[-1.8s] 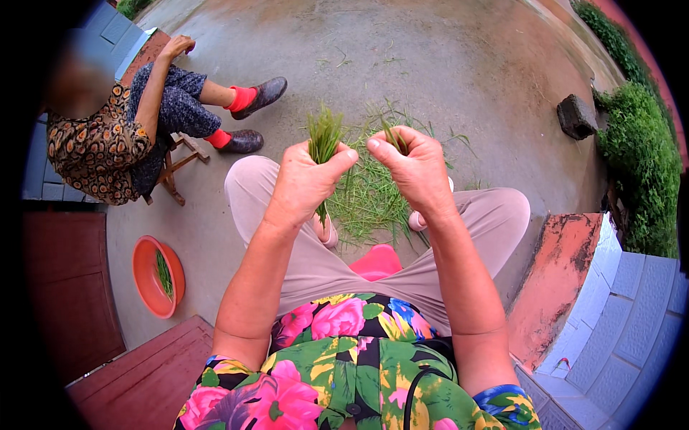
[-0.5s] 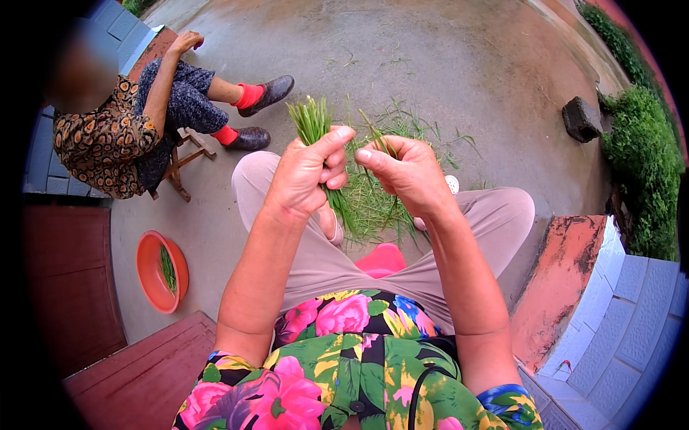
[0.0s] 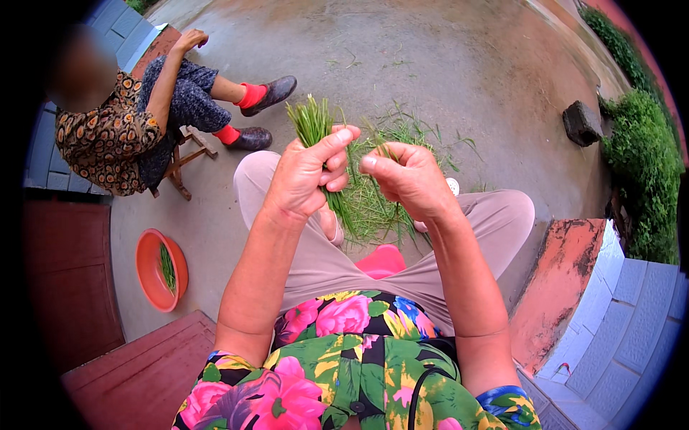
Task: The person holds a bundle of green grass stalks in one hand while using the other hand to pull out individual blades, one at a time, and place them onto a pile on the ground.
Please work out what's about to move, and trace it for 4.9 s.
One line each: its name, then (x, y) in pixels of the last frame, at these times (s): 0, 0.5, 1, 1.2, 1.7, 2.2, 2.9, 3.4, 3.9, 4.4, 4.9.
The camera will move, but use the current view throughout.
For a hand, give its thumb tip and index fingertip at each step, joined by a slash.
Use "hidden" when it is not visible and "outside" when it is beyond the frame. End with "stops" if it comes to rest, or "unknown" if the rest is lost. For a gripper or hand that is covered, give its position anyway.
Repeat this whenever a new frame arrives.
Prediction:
bundle of green grass stalks: (321, 153) (334, 165) (335, 164) (336, 163) (328, 164) (320, 161) (295, 146) (289, 145) (357, 170) (338, 174) (336, 177)
single green grass stalk: (386, 152) (401, 131) (431, 117) (403, 135) (414, 143) (397, 156) (398, 155) (397, 166) (394, 158) (369, 150) (369, 160)
single green grass stalk: (351, 142) (369, 150) (369, 150) (369, 149) (357, 146) (350, 146) (340, 140) (319, 134) hidden hidden hidden
left hand: (346, 131)/(354, 135) (367, 153)/(367, 160) unknown
right hand: (368, 157)/(368, 168) (376, 137)/(374, 141) (409, 115)/(400, 130) (380, 135)/(379, 144) (390, 139)/(383, 152) (366, 163)/(364, 172) (373, 164)/(374, 172) (387, 142)/(365, 158) (393, 128)/(363, 138) (419, 124)/(389, 136) (402, 128)/(396, 129)

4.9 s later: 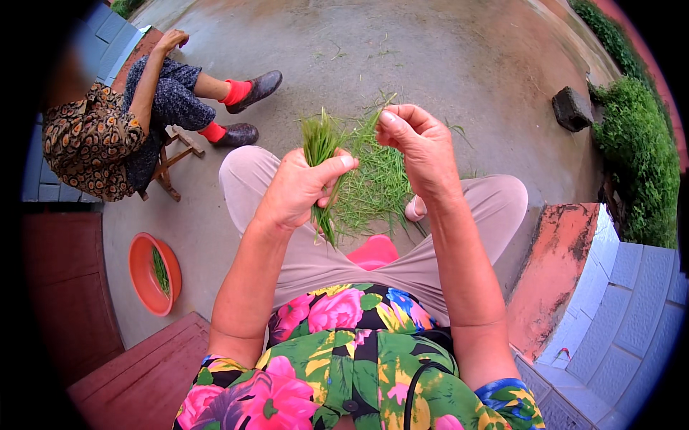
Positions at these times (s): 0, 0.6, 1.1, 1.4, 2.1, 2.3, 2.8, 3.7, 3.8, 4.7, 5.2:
single green grass stalk: (353, 147) (351, 149) (342, 154) (344, 154) (350, 149) (349, 149) (343, 147) (349, 149) (349, 145) (356, 160) (352, 178)
left hand: (351, 159)/(350, 166) (350, 154)/(348, 162) (345, 155)/(345, 162) (341, 152)/(350, 163) (352, 152)/(348, 155) (348, 152)/(347, 156) (346, 150)/(342, 156) (349, 152)/(348, 159) (348, 150)/(347, 156) (337, 139)/(346, 153) (345, 144)/(351, 152)
right hand: (387, 113)/(381, 115) (374, 127)/(374, 132) (407, 105)/(401, 110) (397, 112)/(389, 121) (364, 126)/(362, 134) (364, 127)/(362, 133) (385, 114)/(388, 133) (363, 133)/(361, 135) (365, 131)/(365, 134) (364, 119)/(366, 142) (364, 122)/(360, 143)

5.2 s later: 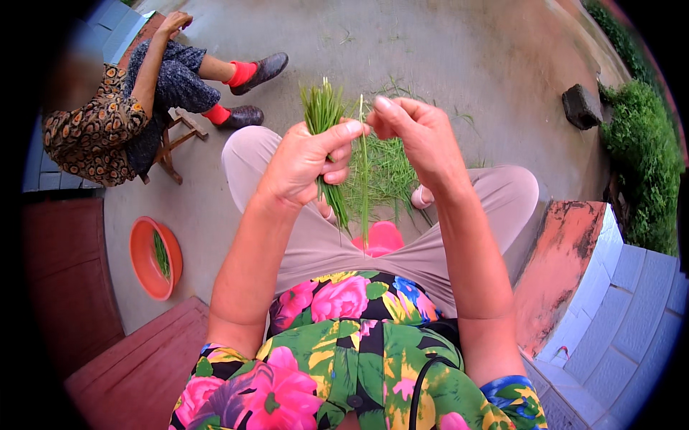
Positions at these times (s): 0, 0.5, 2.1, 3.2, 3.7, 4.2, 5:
single green grass stalk: (364, 161) (356, 125) (361, 125) (361, 128) (366, 132) (361, 137) (348, 127)
left hand: (357, 126)/(364, 134) (350, 123)/(353, 130) (364, 130)/(358, 143) (361, 133)/(358, 144) (364, 135)/(359, 146) (363, 139)/(362, 148) (333, 103)/(346, 107)
right hand: (379, 103)/(373, 125) (373, 127)/(374, 129) (374, 119)/(371, 119) (374, 125)/(371, 127) (381, 129)/(382, 129) (407, 106)/(404, 110) (383, 116)/(372, 132)

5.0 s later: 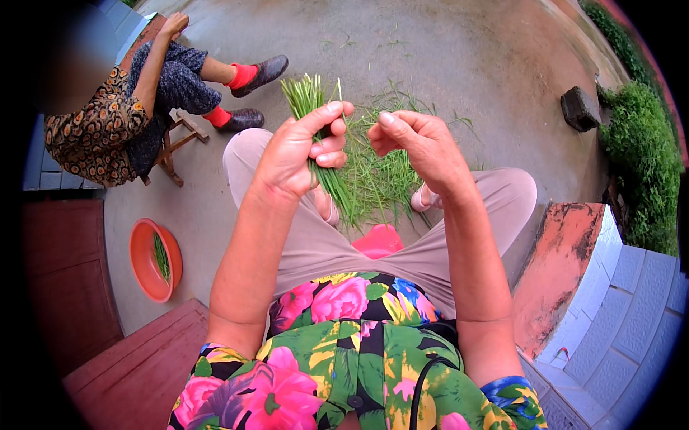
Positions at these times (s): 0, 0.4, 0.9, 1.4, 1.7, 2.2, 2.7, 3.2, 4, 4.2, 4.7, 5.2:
bundle of green grass stalks: (317, 138) (307, 135) (294, 129) (289, 130) (286, 130) (281, 131) (281, 129) (289, 128) (265, 126) (272, 128) (289, 134) (289, 138)
single green grass stalk: (349, 129) (347, 137) (335, 130) (323, 128) (318, 126) (321, 125) (315, 123) (327, 119) (303, 120) (292, 128) hidden hidden
left hand: (334, 105)/(347, 109) (323, 100)/(335, 101) (308, 98)/(320, 99) unknown
right hand: (383, 118)/(373, 133) (363, 135)/(351, 153) (359, 146)/(353, 161) (359, 154)/(351, 164) (357, 157)/(352, 165) (373, 138)/(364, 146) (372, 129)/(361, 147) (352, 133)/(347, 141) (378, 125)/(365, 140) (362, 139)/(357, 142) (372, 125)/(363, 129) (377, 124)/(365, 132)

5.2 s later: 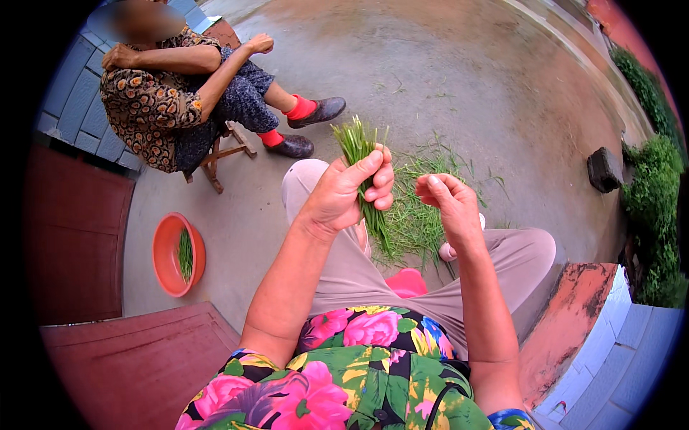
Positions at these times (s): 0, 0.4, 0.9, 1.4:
bundle of green grass stalks: (365, 177) (362, 175) (375, 147) (393, 131)
left hand: (376, 152)/(389, 158) (381, 152)/(390, 160) (373, 114)/(382, 131) (395, 118)/(403, 127)
right hand: (432, 177)/(420, 182) (434, 174)/(424, 189) (494, 150)/(484, 155) (476, 196)/(473, 197)

